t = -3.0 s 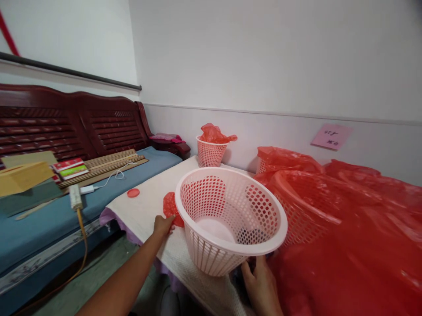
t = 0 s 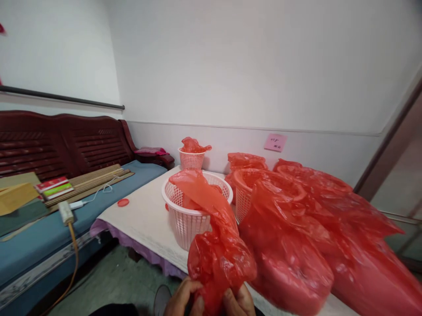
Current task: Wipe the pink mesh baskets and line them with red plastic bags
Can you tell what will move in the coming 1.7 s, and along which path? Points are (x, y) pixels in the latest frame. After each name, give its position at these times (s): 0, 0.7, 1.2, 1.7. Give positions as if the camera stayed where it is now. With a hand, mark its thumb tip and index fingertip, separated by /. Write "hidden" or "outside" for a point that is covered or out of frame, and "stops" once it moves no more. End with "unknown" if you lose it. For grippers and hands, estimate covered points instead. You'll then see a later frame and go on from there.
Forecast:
red plastic bag: hidden (202, 261) (195, 255) (178, 262)

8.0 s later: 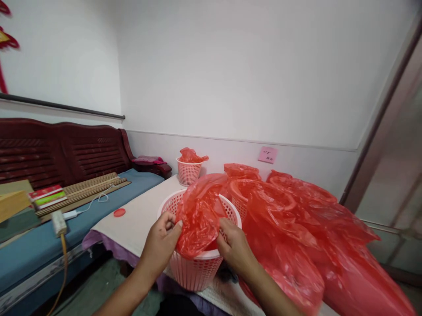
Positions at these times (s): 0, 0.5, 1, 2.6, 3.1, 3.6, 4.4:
pink mesh basket: (198, 250) (198, 250) (198, 250) (190, 279) (196, 268) (196, 254) (196, 244)
red plastic bag: (200, 217) (198, 216) (192, 216) (186, 231) (185, 235) (175, 254) (190, 209)
left hand: (186, 220)/(180, 229) (196, 225)/(188, 225) (172, 242)/(168, 245) unknown
right hand: (218, 228)/(211, 230) (207, 224)/(200, 210) (243, 208)/(237, 203) (237, 250)/(237, 236) (239, 238)/(242, 227) (237, 234)/(239, 222) (234, 212)/(236, 207)

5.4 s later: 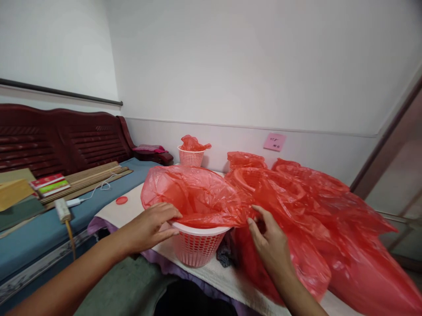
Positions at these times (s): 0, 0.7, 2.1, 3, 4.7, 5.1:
pink mesh basket: (198, 230) (197, 232) (197, 232) (188, 227) (190, 240) (187, 244)
red plastic bag: (194, 198) (192, 196) (194, 194) (193, 218) (181, 236) (173, 244)
left hand: (178, 230)/(183, 220) (177, 210)/(183, 207) (187, 216)/(186, 222) (181, 266)/(192, 264) unknown
right hand: (250, 217)/(251, 207) (234, 218)/(229, 219) (233, 219)/(227, 218) (232, 219)/(234, 220) (229, 240)/(230, 226) (227, 242)/(226, 228)

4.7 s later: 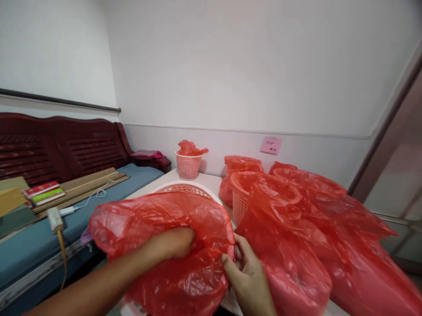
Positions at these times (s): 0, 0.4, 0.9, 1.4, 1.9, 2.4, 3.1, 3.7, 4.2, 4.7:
pink mesh basket: (181, 250) (176, 255) (174, 259) (161, 262) (160, 266) (177, 265) (186, 252) (187, 229) stops
red plastic bag: (171, 246) (162, 255) (164, 258) (162, 257) (157, 262) (179, 242) (187, 227) (190, 208) (192, 205) (193, 204)
right hand: (220, 249)/(223, 234) (219, 252)/(219, 236) (218, 255)/(216, 239) (221, 253)/(220, 236) (224, 250)/(226, 230) (233, 238)/(238, 222) (235, 230)/(239, 218) (227, 208)/(230, 200) (226, 205)/(230, 199) (229, 211)/(231, 207)

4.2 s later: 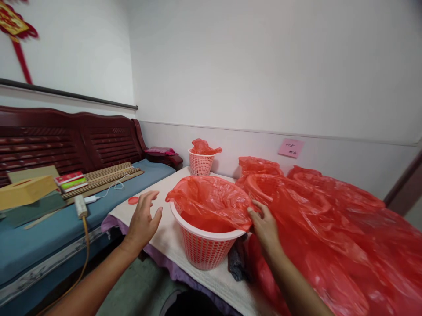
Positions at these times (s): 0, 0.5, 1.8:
left hand: (162, 207)/(161, 193) (172, 203)/(184, 190) (172, 213)/(171, 215)
right hand: (248, 207)/(251, 201) (252, 214)/(252, 209) (244, 240)/(239, 241)

